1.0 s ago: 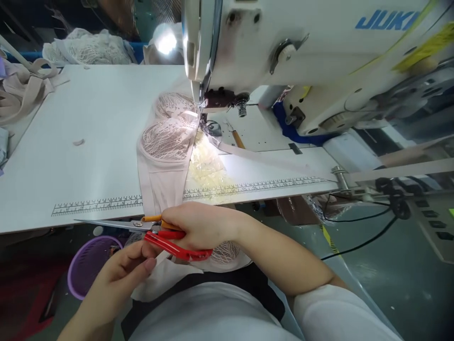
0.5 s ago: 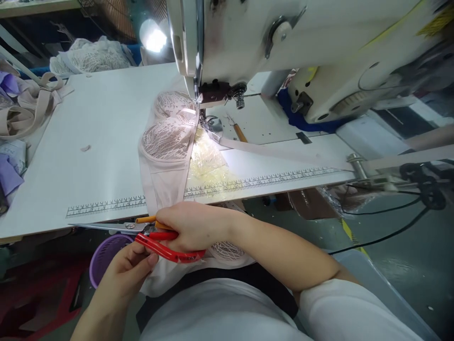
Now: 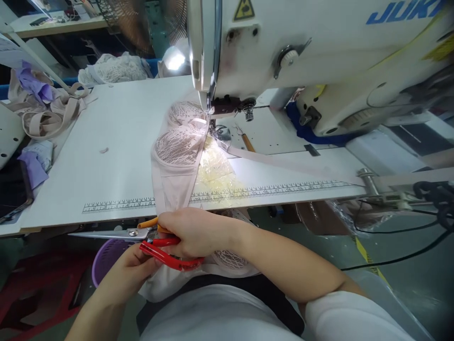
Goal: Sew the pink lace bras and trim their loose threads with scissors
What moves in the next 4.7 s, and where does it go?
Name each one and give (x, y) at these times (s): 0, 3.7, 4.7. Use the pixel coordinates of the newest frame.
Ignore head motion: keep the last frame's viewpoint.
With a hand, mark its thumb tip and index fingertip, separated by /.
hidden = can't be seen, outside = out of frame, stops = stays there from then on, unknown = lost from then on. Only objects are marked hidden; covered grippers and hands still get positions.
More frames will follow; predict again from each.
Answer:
red and orange handled scissors: (145, 238) (200, 259) (188, 236)
pink lace bra: (186, 273) (163, 263) (178, 275)
right hand: (167, 253)/(170, 239) (202, 268)/(211, 261) (168, 249)/(184, 238)

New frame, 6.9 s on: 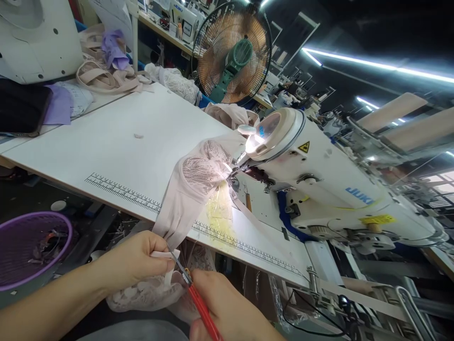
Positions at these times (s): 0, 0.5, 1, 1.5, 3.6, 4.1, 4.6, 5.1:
red and orange handled scissors: hidden hidden (191, 278) (206, 277) (234, 316) (236, 307) (234, 295) (224, 294)
pink lace bra: (150, 292) (150, 290) (151, 291) (158, 292) (152, 309) (190, 285) (194, 275) (200, 272)
left hand: (175, 263)/(163, 273) (175, 264)/(163, 272) (173, 263)/(156, 275) (160, 263)/(154, 278) (113, 226)/(105, 225) (219, 297)/(214, 306) (218, 280)/(221, 292) (214, 268)/(218, 277)

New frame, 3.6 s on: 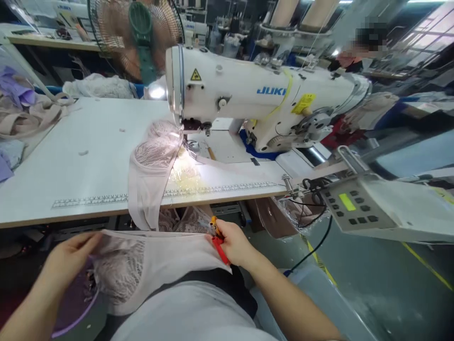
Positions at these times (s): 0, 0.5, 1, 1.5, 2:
red and orange handled scissors: (216, 239) (218, 233) (215, 227) (215, 231) (217, 232)
pink lace bra: (152, 265) (174, 237) (174, 228) (175, 224) (171, 225)
left hand: (97, 231)/(95, 235) (203, 234)/(204, 241) (195, 223)/(199, 228) (189, 217)/(193, 220) (187, 217)/(189, 221)
right hand: (206, 235)/(222, 239) (201, 236)/(219, 234) (202, 235)/(214, 224) (204, 250)/(219, 231) (204, 248)/(222, 235)

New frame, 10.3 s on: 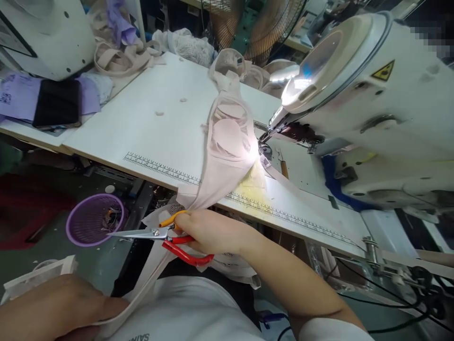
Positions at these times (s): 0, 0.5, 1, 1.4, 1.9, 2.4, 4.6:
red and orange handled scissors: (163, 237) (203, 245) (209, 216) (205, 204) (199, 203) (194, 207) (294, 254)
pink lace bra: hidden (148, 263) (194, 253) (195, 248) (187, 251) (189, 253) (182, 247)
right hand: (190, 240)/(184, 241) (220, 259)/(222, 253) (220, 236)/(232, 228) (213, 225)/(227, 219) (206, 222)/(222, 217) (210, 228)/(217, 220) (257, 251)/(261, 261)

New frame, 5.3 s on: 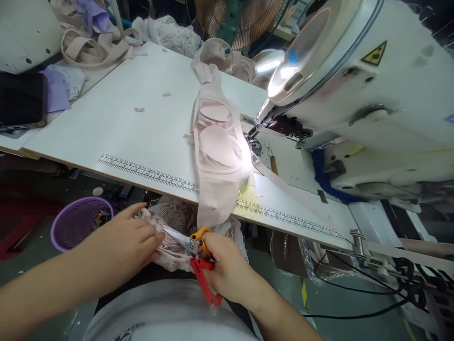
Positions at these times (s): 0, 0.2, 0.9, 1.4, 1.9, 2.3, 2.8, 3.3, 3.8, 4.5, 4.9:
red and orange handled scissors: (196, 251) (199, 249) (242, 252) (245, 245) (240, 238) (234, 229) (209, 250) (211, 249) (216, 253) (205, 257) (227, 276)
pink lace bra: (167, 248) (162, 240) (199, 271) (208, 267) (205, 268) (198, 267) (177, 265) (174, 266) (172, 264) (162, 250) (140, 270)
left hand: (158, 245)/(156, 253) (132, 240)/(148, 237) (187, 245)/(202, 208) (201, 243)/(208, 225) (210, 238)/(191, 259) (207, 240)/(184, 251) (195, 233)/(180, 239) (189, 235)/(176, 239) (171, 237)/(171, 244) (154, 225)/(153, 226) (94, 227)/(93, 222)
right hand: (196, 261)/(213, 260) (201, 262)/(216, 260) (215, 258)/(219, 248) (211, 247)/(218, 240) (208, 240)/(211, 233) (212, 260)/(213, 233) (206, 295)/(218, 265) (200, 280)/(215, 267) (203, 280)/(228, 265) (199, 257)/(200, 249) (219, 272)/(237, 286)

